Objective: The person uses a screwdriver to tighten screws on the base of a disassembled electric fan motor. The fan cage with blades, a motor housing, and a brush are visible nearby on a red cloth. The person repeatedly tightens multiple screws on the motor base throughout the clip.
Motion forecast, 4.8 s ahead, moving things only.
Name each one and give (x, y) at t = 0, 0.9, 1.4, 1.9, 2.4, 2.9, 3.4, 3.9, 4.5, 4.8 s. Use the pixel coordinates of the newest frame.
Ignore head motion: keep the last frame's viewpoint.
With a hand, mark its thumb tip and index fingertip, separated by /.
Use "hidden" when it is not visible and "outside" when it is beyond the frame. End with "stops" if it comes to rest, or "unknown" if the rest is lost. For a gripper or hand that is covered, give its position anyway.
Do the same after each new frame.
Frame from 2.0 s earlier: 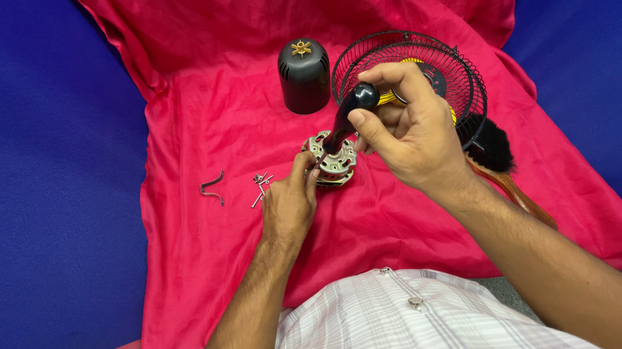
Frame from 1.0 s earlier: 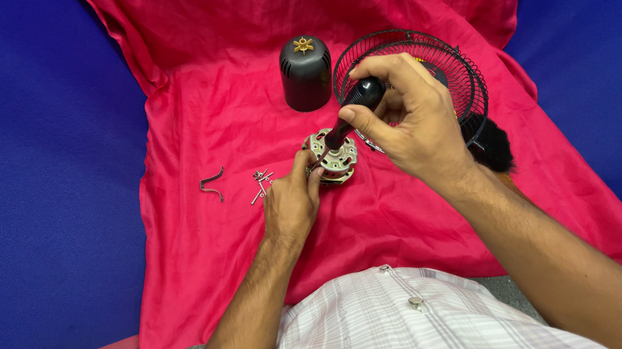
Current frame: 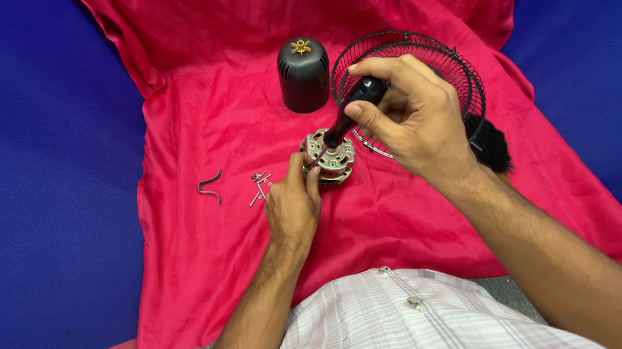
black-handled screwdriver: (348, 116) (349, 115) (350, 115) (345, 114) (349, 113) (351, 115) (349, 116) (352, 122) (355, 127) (354, 130)
right hand: (349, 109)/(356, 72) (339, 103)/(371, 76) (358, 107)/(353, 72) (336, 115)/(356, 77) (337, 108)/(359, 74) (353, 102)/(355, 79) (349, 104)/(350, 74) (354, 114)/(357, 85) (373, 112)/(368, 91) (362, 116)/(359, 102)

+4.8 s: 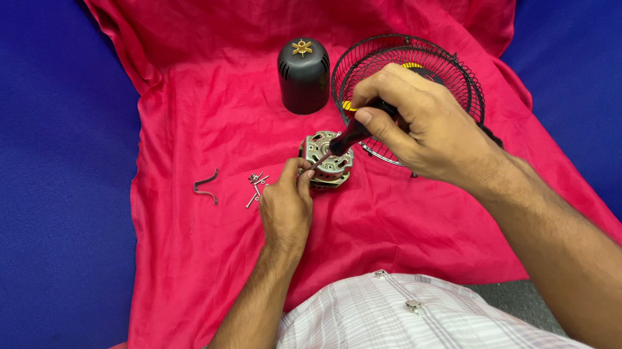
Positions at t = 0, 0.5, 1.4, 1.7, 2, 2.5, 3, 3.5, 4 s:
black-handled screwdriver: (355, 131) (353, 126) (345, 129) (342, 128) (341, 126) (336, 129) (327, 131) (326, 130) (316, 130)
left hand: (310, 169)/(304, 167) (308, 169)/(299, 168) (306, 168)/(299, 167) (304, 171)/(299, 169) (304, 175)/(298, 168) (304, 176)/(288, 168) (304, 180)/(302, 177) stops
right hand: (363, 116)/(361, 103) (367, 122)/(367, 95) (350, 130)/(350, 101) (344, 131)/(347, 102) (341, 132)/(349, 96) (341, 120)/(343, 97) (321, 132)/(325, 102) (320, 132)/(322, 101) (311, 128)/(304, 103)

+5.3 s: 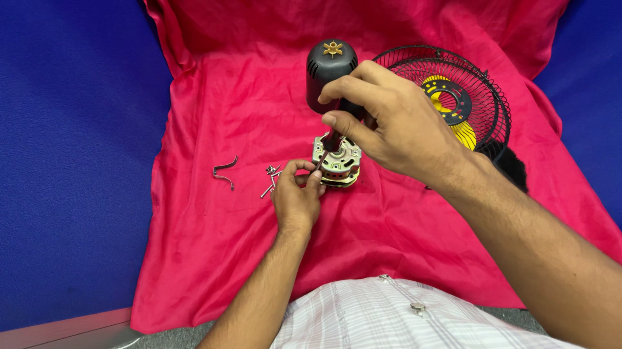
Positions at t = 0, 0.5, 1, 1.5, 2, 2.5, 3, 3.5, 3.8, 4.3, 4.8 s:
black-handled screwdriver: (339, 127) (339, 124) (340, 120) (336, 120) (336, 118) (338, 118) (334, 116) (331, 119) (330, 118) (325, 119) (333, 120)
right hand: (325, 121)/(325, 99) (341, 116)/(327, 86) (357, 110)/(328, 71) (336, 119)/(338, 89) (351, 109)/(338, 77) (333, 115)/(348, 74) (350, 104)/(339, 76) (332, 115)/(334, 84) (334, 117)/(336, 87) (334, 113)/(336, 83) (330, 118)/(343, 77)

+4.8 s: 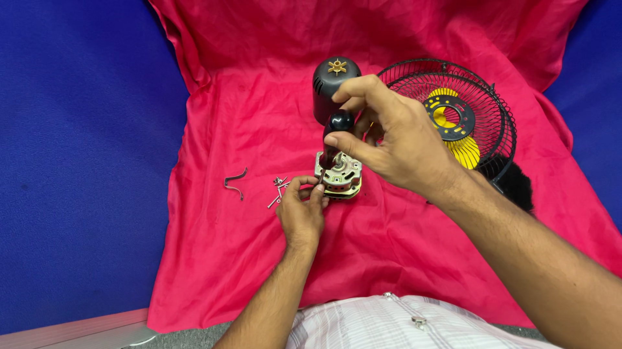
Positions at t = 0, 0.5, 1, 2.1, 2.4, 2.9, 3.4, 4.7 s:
right hand: (331, 137)/(342, 99) (343, 136)/(321, 104) (325, 144)/(336, 112) (334, 133)/(333, 106) (330, 137)/(331, 112) (350, 127)/(346, 100) (346, 123)/(340, 96) (344, 127)/(342, 103)

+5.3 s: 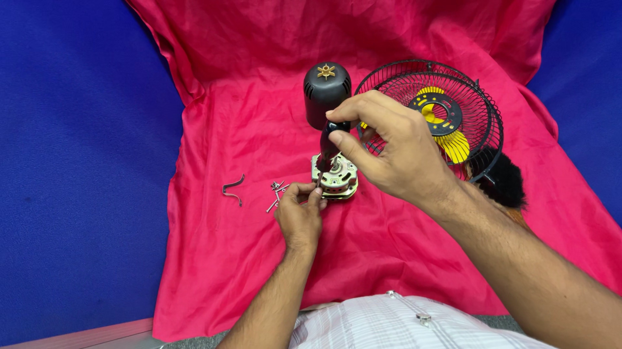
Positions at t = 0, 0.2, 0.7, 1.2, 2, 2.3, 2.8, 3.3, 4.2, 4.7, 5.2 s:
right hand: (336, 138)/(336, 118) (344, 133)/(334, 113) (339, 137)/(333, 109) (332, 140)/(333, 109) (340, 137)/(339, 115) (351, 136)/(340, 108) (348, 133)/(339, 104) (336, 140)/(333, 107) (341, 130)/(348, 103) (345, 128)/(345, 103) (340, 136)/(345, 106)

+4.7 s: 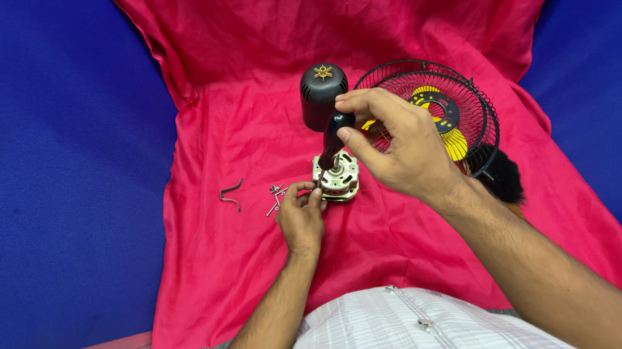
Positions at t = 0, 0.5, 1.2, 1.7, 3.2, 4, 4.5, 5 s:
right hand: (341, 131)/(341, 106) (336, 138)/(341, 108) (344, 136)/(338, 105) (348, 133)/(337, 109) (349, 135)/(338, 111) (349, 138)/(338, 115) (339, 144)/(334, 118) (342, 141)/(339, 115)

